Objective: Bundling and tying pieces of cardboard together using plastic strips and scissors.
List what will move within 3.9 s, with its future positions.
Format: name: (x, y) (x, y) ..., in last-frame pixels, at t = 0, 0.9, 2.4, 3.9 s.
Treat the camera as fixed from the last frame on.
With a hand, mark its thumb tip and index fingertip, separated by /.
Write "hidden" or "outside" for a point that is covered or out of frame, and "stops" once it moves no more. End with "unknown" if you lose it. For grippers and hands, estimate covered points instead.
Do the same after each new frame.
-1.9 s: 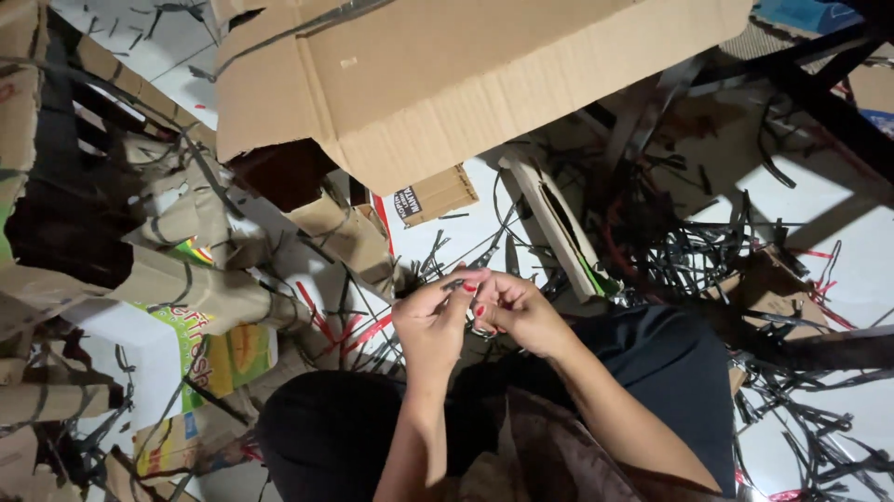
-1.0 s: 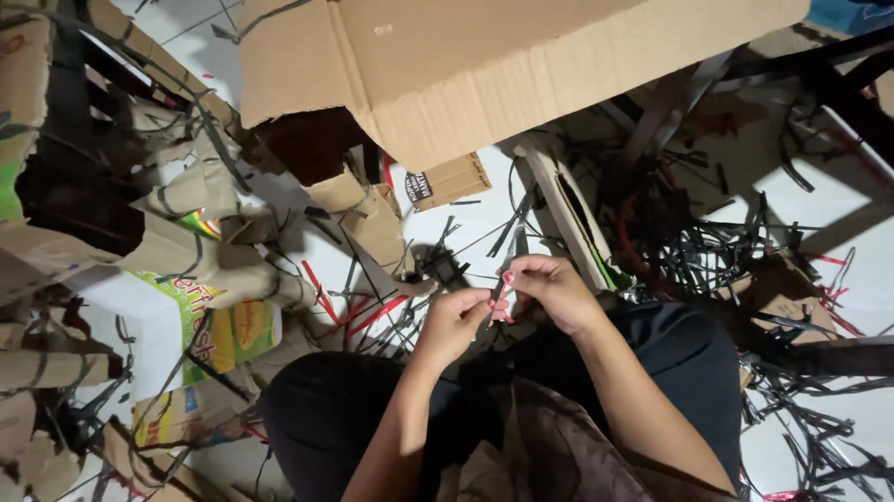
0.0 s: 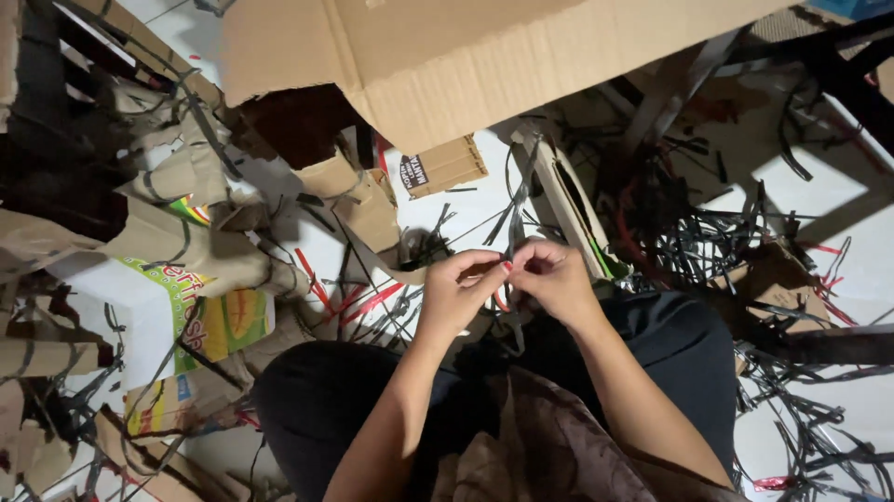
black plastic strip: (510, 262) (496, 270) (446, 260) hidden
folded cardboard piece with green Sedaap print: (566, 202) (566, 202) (564, 189) (532, 229)
left hand: (506, 270)/(500, 255) (464, 263)/(477, 259) (449, 289)/(456, 298) (287, 194)/(257, 195)
right hand: (503, 281)/(509, 272) (524, 247)/(516, 248) (569, 206)/(580, 197) (552, 204)/(611, 179)

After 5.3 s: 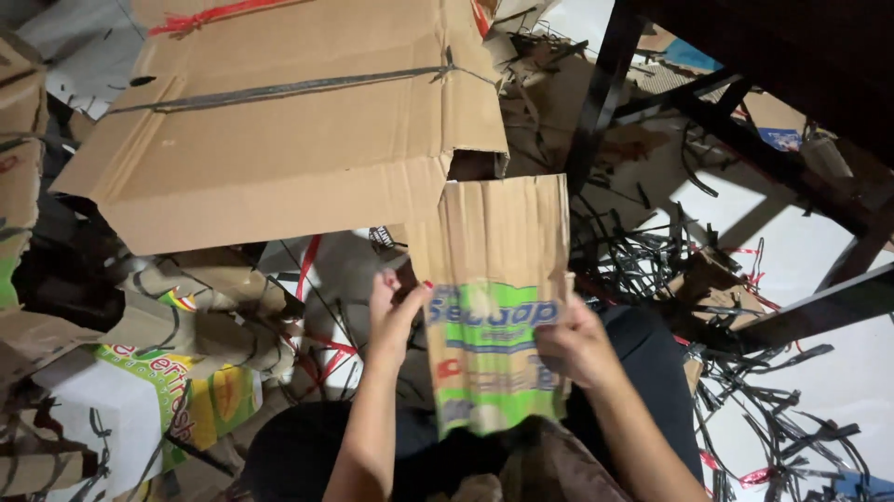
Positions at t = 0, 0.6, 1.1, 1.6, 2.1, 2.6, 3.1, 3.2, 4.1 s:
folded cardboard piece with green Sedaap print: (496, 300) (584, 163) (488, 233) (474, 244) (481, 238) (484, 229) (470, 241) stops
left hand: (417, 293)/(409, 279) (387, 327)/(383, 321) (488, 282)/(444, 278) (443, 246)/(411, 242) (493, 253)/(457, 202) (490, 235)/(451, 197) (485, 245)/(444, 204) (487, 245)/(438, 203) (472, 243)/(442, 232)
right hand: (545, 340)/(543, 307) (561, 278)/(591, 230) (484, 280)/(487, 257) (467, 280)/(494, 201) (467, 268)/(485, 198) (481, 247)/(525, 208) (459, 259)/(472, 219) (459, 260)/(473, 217) (470, 262)/(497, 207)

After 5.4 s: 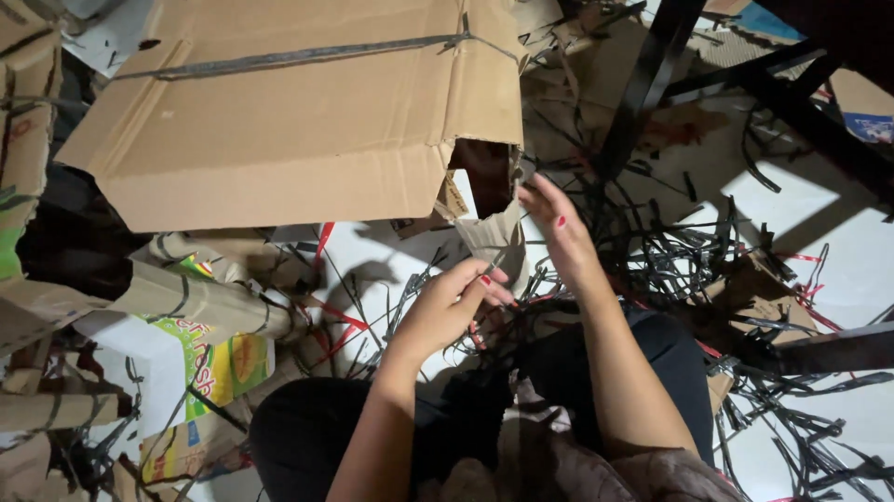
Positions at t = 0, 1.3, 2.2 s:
orange-handled scissors: hidden (493, 283) (452, 327)
left hand: (483, 284)/(502, 280) outside/(309, 475) (326, 344)/(314, 323)
right hand: (562, 217)/(536, 174) (491, 302)/(496, 290) (430, 344)/(443, 327)

